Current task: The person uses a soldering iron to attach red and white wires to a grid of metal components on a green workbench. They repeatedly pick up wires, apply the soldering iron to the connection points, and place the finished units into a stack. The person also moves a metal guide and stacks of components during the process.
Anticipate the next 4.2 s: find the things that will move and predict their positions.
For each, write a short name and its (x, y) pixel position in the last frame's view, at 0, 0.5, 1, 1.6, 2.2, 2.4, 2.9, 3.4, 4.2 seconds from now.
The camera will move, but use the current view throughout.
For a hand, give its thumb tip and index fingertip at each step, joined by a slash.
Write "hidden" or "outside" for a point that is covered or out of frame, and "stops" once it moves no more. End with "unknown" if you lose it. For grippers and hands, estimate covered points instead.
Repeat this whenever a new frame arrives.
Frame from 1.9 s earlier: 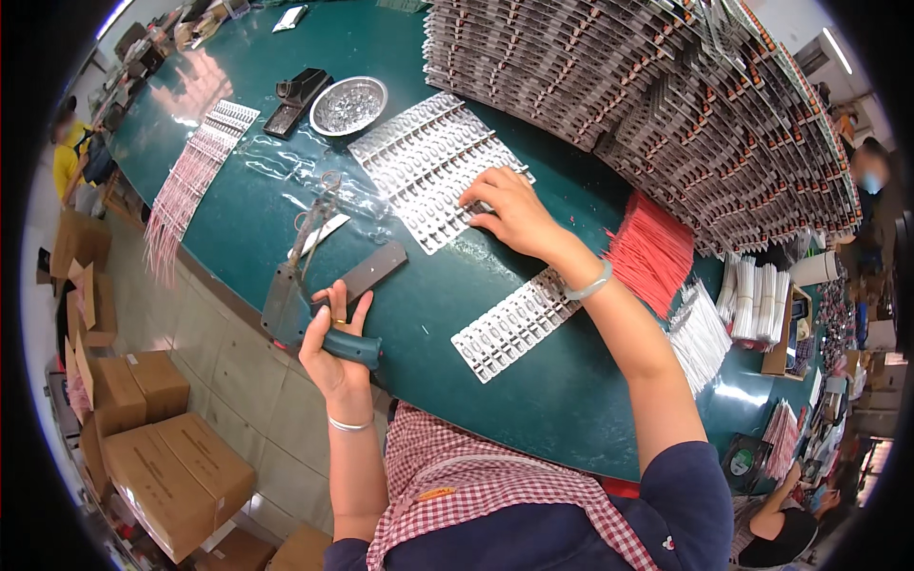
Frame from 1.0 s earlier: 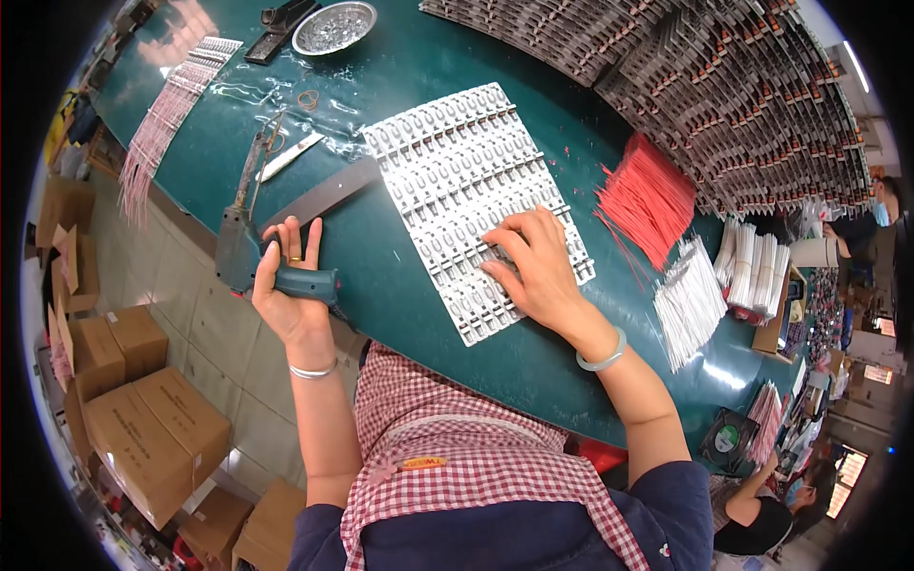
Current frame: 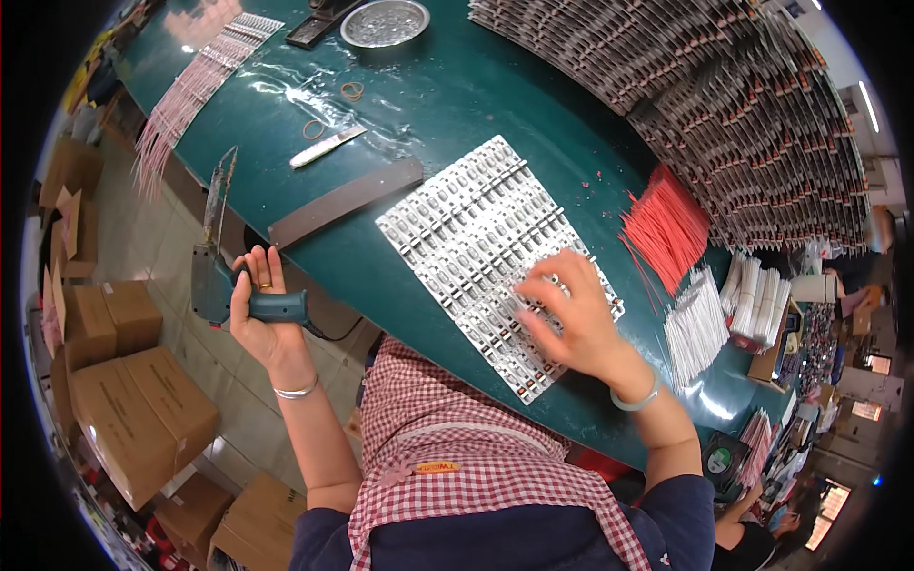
teal soldering gun: (213, 278) (201, 311) (210, 306) (251, 269) (311, 282) (301, 284) hidden hidden (325, 288)
dark flat metal bar: (346, 201) (350, 199) (416, 181) (425, 177) stops
left hand: (242, 276)/(242, 262) (226, 309)/(224, 294) (239, 304)/(238, 287) (287, 296)/(283, 265) (353, 317)/(349, 280) (343, 318)/(338, 283) (374, 289)/(378, 273) (418, 283)/(428, 272) (369, 316)/(366, 281)
right hand: (528, 314)/(525, 290) (348, 213)/(324, 200) (430, 192)/(392, 181) (657, 300)/(665, 289) (667, 339)/(697, 321) (667, 335)/(688, 323) (668, 324)/(668, 326) (681, 315)/(683, 312) (715, 349)/(713, 352)

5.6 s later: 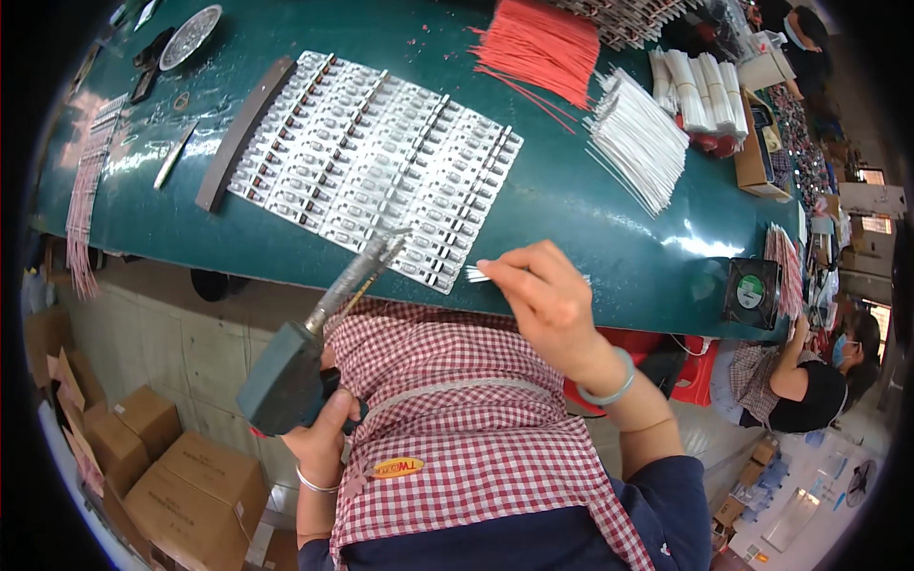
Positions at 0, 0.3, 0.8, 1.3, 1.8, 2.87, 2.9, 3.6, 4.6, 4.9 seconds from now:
teal soldering gun: (296, 364) (337, 409) (361, 402) (367, 400) (359, 406) (365, 404) (365, 404) (382, 389) (381, 385) (390, 378)
small bunch of white wires: (517, 278) (506, 308) (507, 312) (508, 313) (509, 309) (512, 303) (512, 302) (517, 292) (519, 282) (521, 282)
left hand: (340, 393)/(305, 348) (369, 431)/(351, 403) (379, 426)/(369, 411) (383, 420)/(373, 405) (380, 421)/(366, 403) (380, 415)/(370, 403) (380, 415)/(370, 402) (387, 404)/(382, 390) (386, 398)/(382, 383) (399, 389)/(387, 370)
right hand: (503, 280)/(493, 264) (482, 309)/(473, 296) (481, 321)/(472, 297) (483, 318)/(471, 298) (485, 310)/(476, 294) (482, 309)/(476, 285) (482, 310)/(476, 285) (489, 294)/(478, 271) (490, 286)/(487, 260) (489, 284)/(483, 260)

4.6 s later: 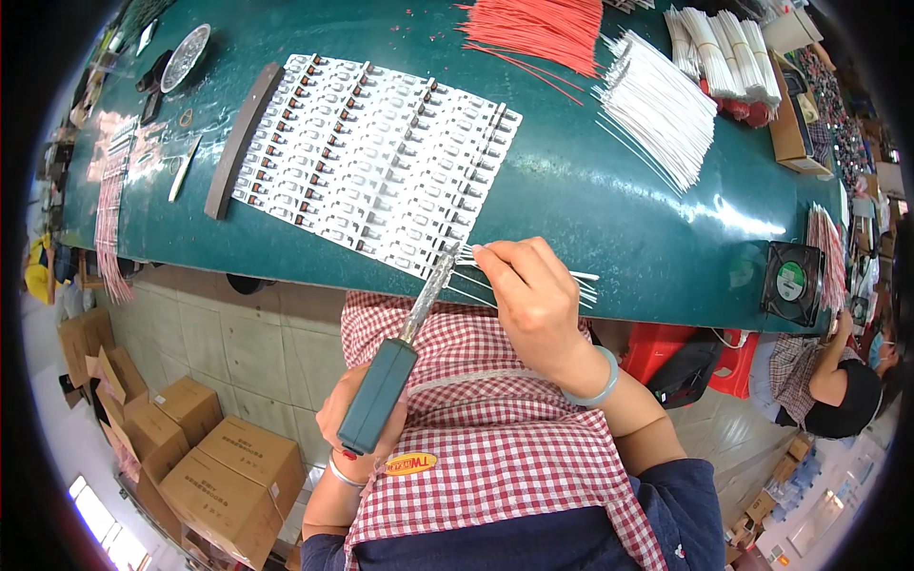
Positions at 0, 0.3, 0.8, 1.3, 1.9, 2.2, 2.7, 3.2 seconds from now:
teal soldering gun: (386, 378) (393, 372) (381, 381) (389, 370) (383, 372) (385, 369) (390, 369) (333, 367)
left hand: (392, 390)/(386, 376) (402, 383)/(389, 364) (393, 384)/(386, 371) (394, 382)/(390, 366) (396, 378)/(390, 364) (390, 376)/(388, 358) (395, 380)/(390, 366) (378, 391)/(350, 347)

